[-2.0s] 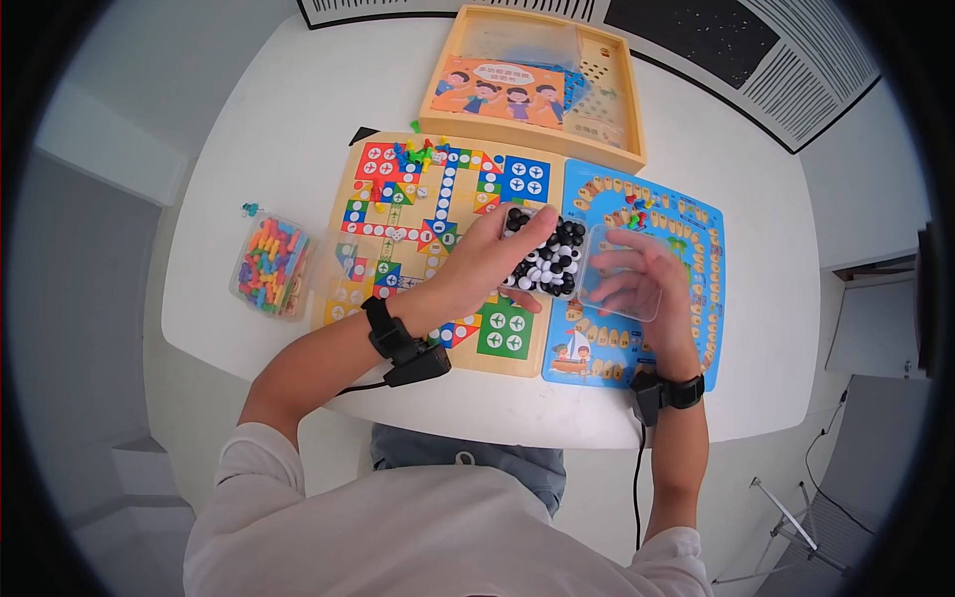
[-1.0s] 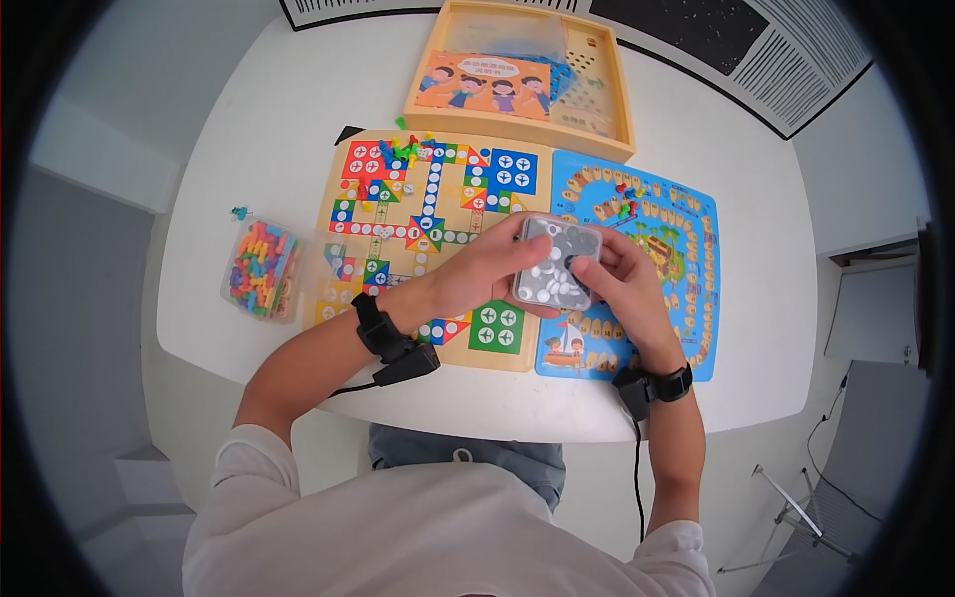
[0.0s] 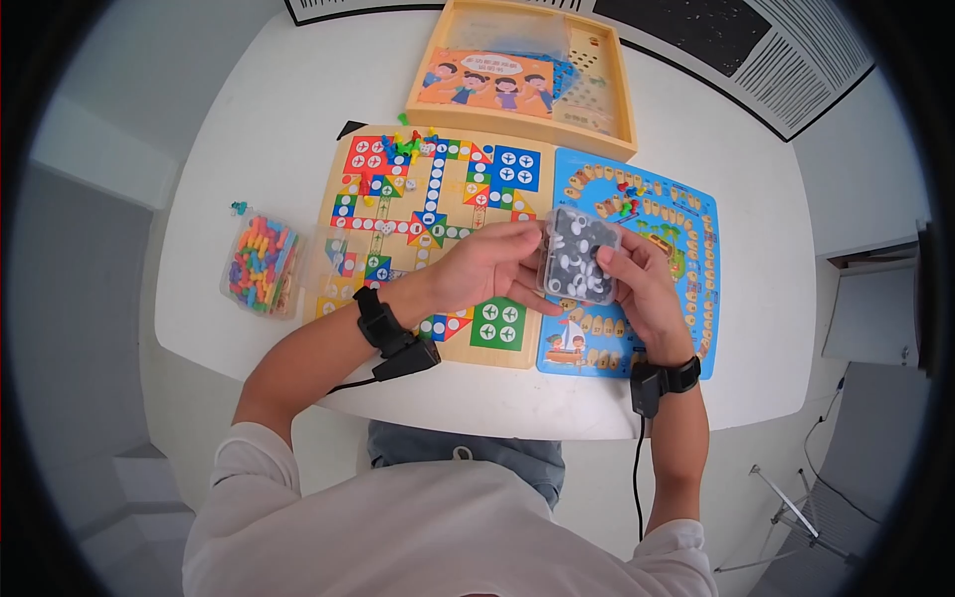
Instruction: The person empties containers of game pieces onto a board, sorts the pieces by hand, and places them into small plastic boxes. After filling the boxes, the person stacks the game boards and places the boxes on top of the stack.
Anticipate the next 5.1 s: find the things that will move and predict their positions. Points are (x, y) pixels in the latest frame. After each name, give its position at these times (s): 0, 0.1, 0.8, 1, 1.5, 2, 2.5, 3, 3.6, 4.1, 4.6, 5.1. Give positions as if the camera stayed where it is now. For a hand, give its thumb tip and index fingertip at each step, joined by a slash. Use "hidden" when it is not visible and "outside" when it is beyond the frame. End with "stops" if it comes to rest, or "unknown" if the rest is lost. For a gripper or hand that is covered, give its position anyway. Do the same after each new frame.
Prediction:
clear box of black and white pieces: (580, 257) (586, 259) (574, 270) (618, 269) (646, 273) (669, 276) stops
clear box for colorful pawns: (346, 261) (346, 261) (346, 261) (346, 261) (346, 261) (341, 252) (519, 230) (527, 230) (504, 254) (504, 251) (515, 250) (511, 250)
bunch of colorful pawns: (409, 145) (409, 145) (409, 145) (409, 145) (409, 145) (409, 145) (409, 145) (409, 145) (419, 141) (421, 138) (522, 201) (538, 238)
left hand: (530, 222)/(568, 233) (537, 234)/(568, 238) (548, 245)/(569, 232) (555, 242)/(569, 225) (546, 273)/(549, 305) (324, 363)/(334, 377) (379, 216)/(341, 161) (409, 187)/(361, 132) (434, 145)/(405, 128) (415, 143)/(405, 138) (531, 197)/(520, 193) (513, 222)/(501, 219)
right hand: (599, 249)/(586, 230) (603, 247)/(588, 229) (561, 325)/(580, 223) (609, 318)/(624, 227) (563, 264)/(576, 180) (343, 266)/(325, 244) (537, 205)/(542, 201) (555, 221)/(569, 204) (504, 271)/(528, 211) (527, 234)/(534, 221) (532, 223)/(542, 214) (544, 211)/(541, 215)

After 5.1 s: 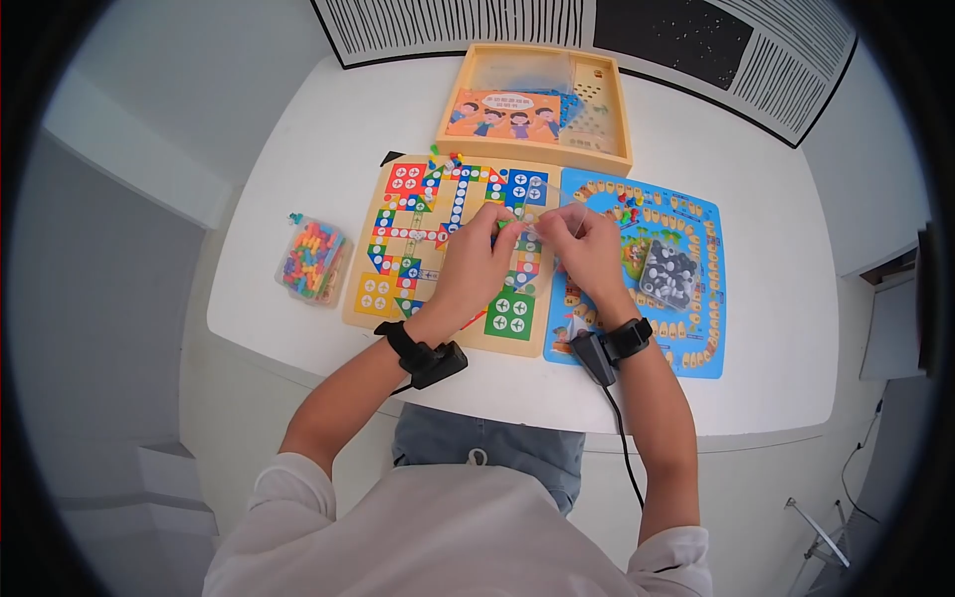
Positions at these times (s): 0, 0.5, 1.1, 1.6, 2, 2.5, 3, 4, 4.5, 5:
bunch of colorful pawns: (527, 230) (539, 260) stops
small bunch of colorful pawns: (445, 160) (445, 160) (445, 160) (449, 157) (434, 149) hidden hidden (525, 270) hidden hidden
left hand: (517, 225)/(509, 225) (542, 240)/(538, 233) (422, 219)/(402, 180) (465, 170)/(430, 142) (445, 161)/(431, 144) (435, 159)/(429, 149) (417, 168)/(422, 160) (531, 275)/(537, 270) (447, 234)/(431, 198) (459, 214)/(415, 163)
right hand: (546, 217)/(545, 223) (548, 213)/(546, 220) (545, 215)/(542, 221) (545, 215)/(542, 221) (544, 215)/(543, 221) (545, 214)/(541, 221) (545, 214)/(541, 222) (547, 219)/(541, 217) (608, 207)/(618, 173) (599, 208)/(622, 181)

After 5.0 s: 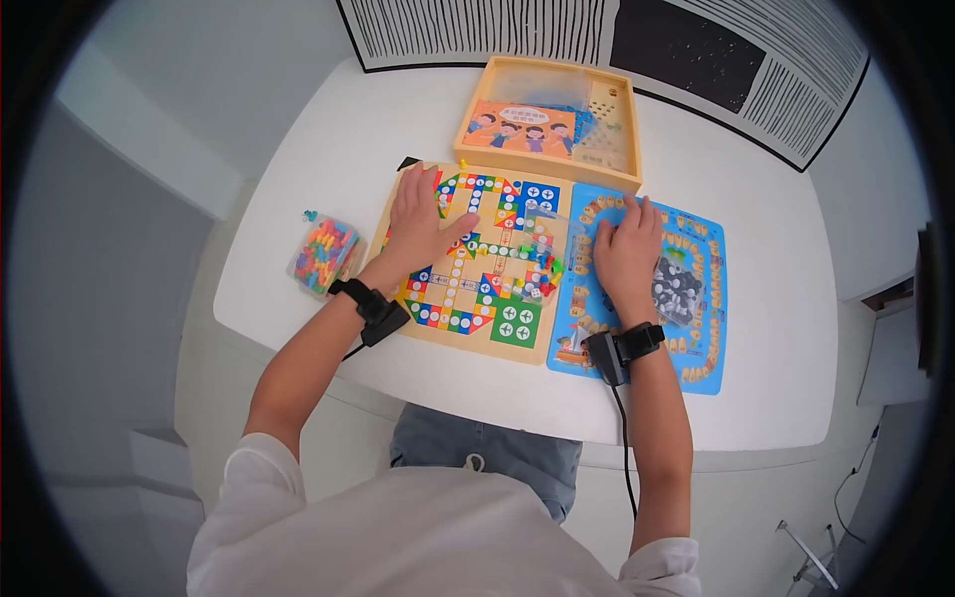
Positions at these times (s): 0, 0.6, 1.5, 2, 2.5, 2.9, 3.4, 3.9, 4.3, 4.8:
left hand: (472, 222)/(431, 169) (484, 190)/(468, 161) (484, 196)/(471, 182) (469, 218)/(462, 207) (452, 220)/(455, 212) (464, 215)/(456, 215) (539, 233)/(530, 258) (523, 249)/(527, 250) (512, 304)/(502, 282) (522, 311)/(513, 297)
right hand: (608, 223)/(631, 198) (595, 225)/(600, 217) (604, 221)/(630, 197) (597, 228)/(612, 226) (600, 224)/(613, 231) (605, 225)/(613, 234) (610, 214)/(609, 237) (521, 243)/(537, 250) (517, 250)/(528, 241) (616, 222)/(604, 229)

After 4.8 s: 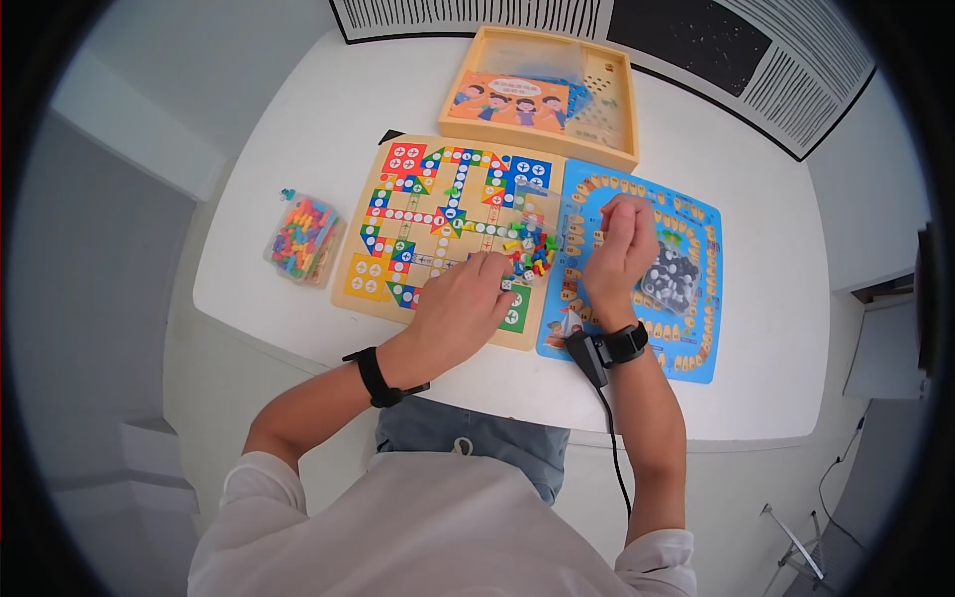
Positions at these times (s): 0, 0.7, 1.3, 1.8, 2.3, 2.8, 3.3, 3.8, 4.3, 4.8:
clear box of black and white pieces: (670, 279) (670, 279) (670, 279) (670, 279) (670, 279) (670, 279) (691, 295) (714, 313) (706, 308) (706, 308)
clear box for colorful pawns: (528, 254) (528, 254) (528, 254) (528, 254) (528, 254) (525, 251) (484, 300) (460, 343) (431, 380) (459, 298)
left hand: (510, 294)/(501, 280) (499, 248)/(488, 234) (506, 235)/(503, 221) (457, 198)/(450, 191) (510, 227)/(511, 209) (513, 291)/(520, 183) (474, 339)/(488, 250) (447, 380)/(466, 305) (424, 421)/(435, 349) (451, 339)/(461, 250)
right hand: (614, 204)/(600, 210) (627, 191)/(604, 202) (616, 191)/(596, 204) (601, 191)/(583, 205) (603, 190)/(584, 203) (566, 199)/(555, 203) (612, 263)/(628, 225) (629, 305)/(648, 256) (408, 294)/(396, 249) (532, 328)/(520, 295)

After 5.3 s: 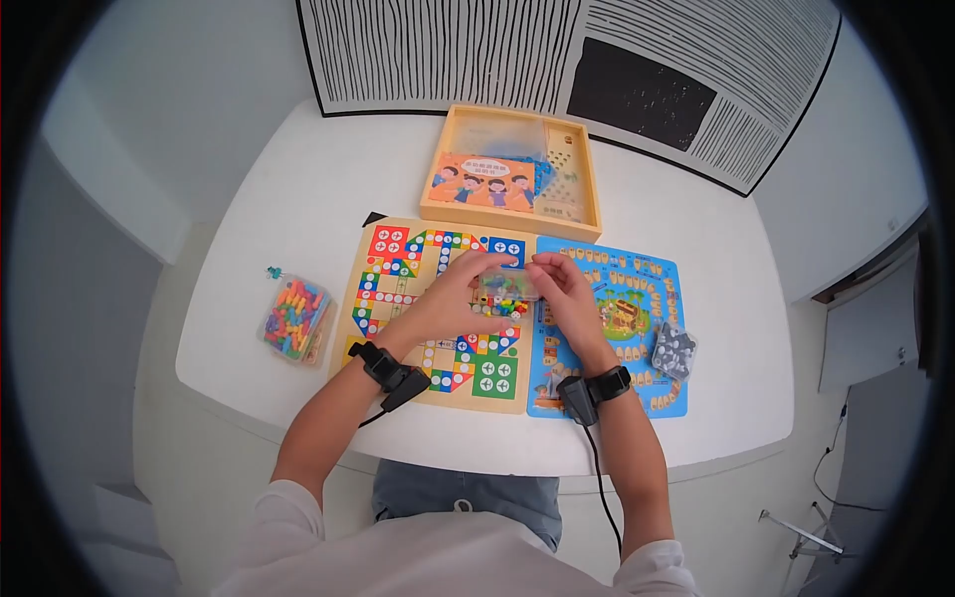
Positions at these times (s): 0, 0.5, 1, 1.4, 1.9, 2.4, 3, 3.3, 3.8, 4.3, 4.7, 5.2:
clear box of black and white pieces: (673, 352) (673, 352) (673, 352) (673, 352) (673, 352) (676, 355) (460, 304) (283, 321) (345, 284) (280, 303) (256, 310) (229, 283)
clear box for colorful pawns: (506, 294) (510, 282) (509, 285) (504, 296) (293, 297) (296, 305) (247, 305) (235, 310) (292, 307) (239, 303) (266, 307) (282, 306)
clear box of colorful sticks: (294, 316) (294, 316) (294, 316) (294, 316) hidden hidden (248, 307) (231, 311) (281, 314) (241, 316) stops
left hand: (507, 329)/(511, 261) (500, 297)/(499, 248) (497, 296)/(494, 241) (509, 332)/(505, 263) (319, 313)/(271, 277) (320, 323)/(264, 294) (277, 318)/(226, 299) (268, 324)/(220, 305) (320, 325)/(263, 303) (265, 308)/(223, 303) (296, 317)/(249, 303) (318, 336)/(243, 297)
right hand: (533, 269)/(532, 256) (523, 287)/(531, 260) (523, 283)/(531, 259) (524, 286)/(531, 261) (563, 322)/(572, 285) (665, 394)/(694, 326) (470, 339)/(490, 263) (305, 348)/(302, 278) (374, 316)/(395, 244) (322, 329)/(333, 256) (290, 346)/(310, 260) (498, 353)/(528, 290)

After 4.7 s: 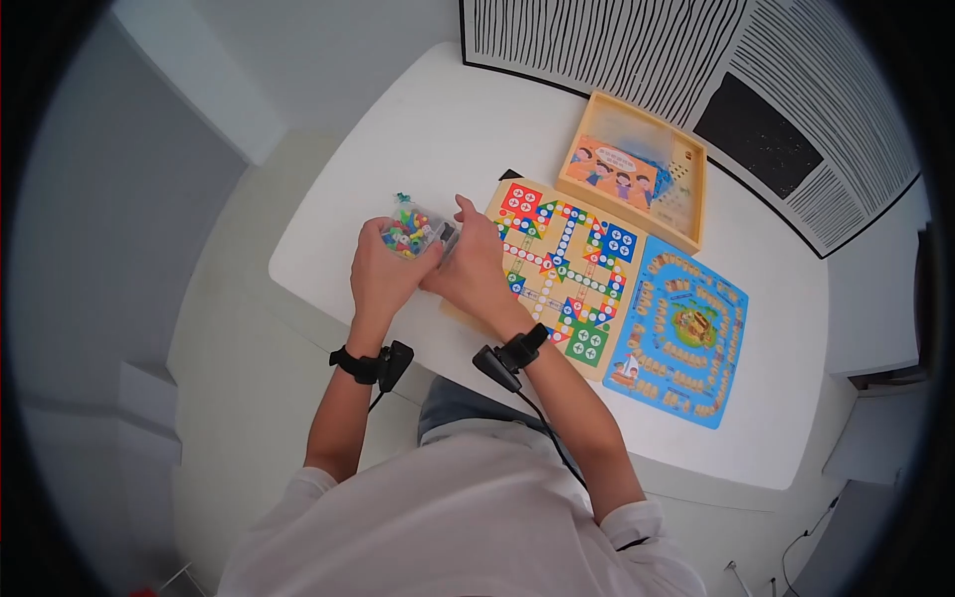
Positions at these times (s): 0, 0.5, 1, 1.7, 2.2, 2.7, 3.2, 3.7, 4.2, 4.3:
clear box of black and white pieces: (445, 239) (436, 217) stops
clear box for colorful pawns: (407, 231) (421, 234) (420, 235) (418, 214) (458, 259) (442, 223) (398, 212) (406, 211) stops
blue game board: (682, 327) (682, 327) (682, 327) (679, 330) (679, 330) (681, 331) (679, 332) (727, 355) (689, 173) (674, 164)
left hand: (436, 247)/(385, 223) (446, 269)/(381, 217) (438, 273)/(385, 220) (488, 287)/(473, 234) (477, 284)/(457, 238) (442, 226)/(427, 201) (390, 206)/(368, 197) (484, 252)/(469, 231) (487, 283)/(466, 258) (487, 285)/(467, 258)
right hand: (421, 272)/(461, 201) (595, 326)/(635, 281) (635, 327)/(655, 297) (734, 385)/(744, 398) (723, 379)/(735, 393) (722, 373)/(731, 398) (731, 372)/(723, 391) (768, 406)/(749, 410) (751, 219)/(734, 233) (738, 196)/(725, 213)

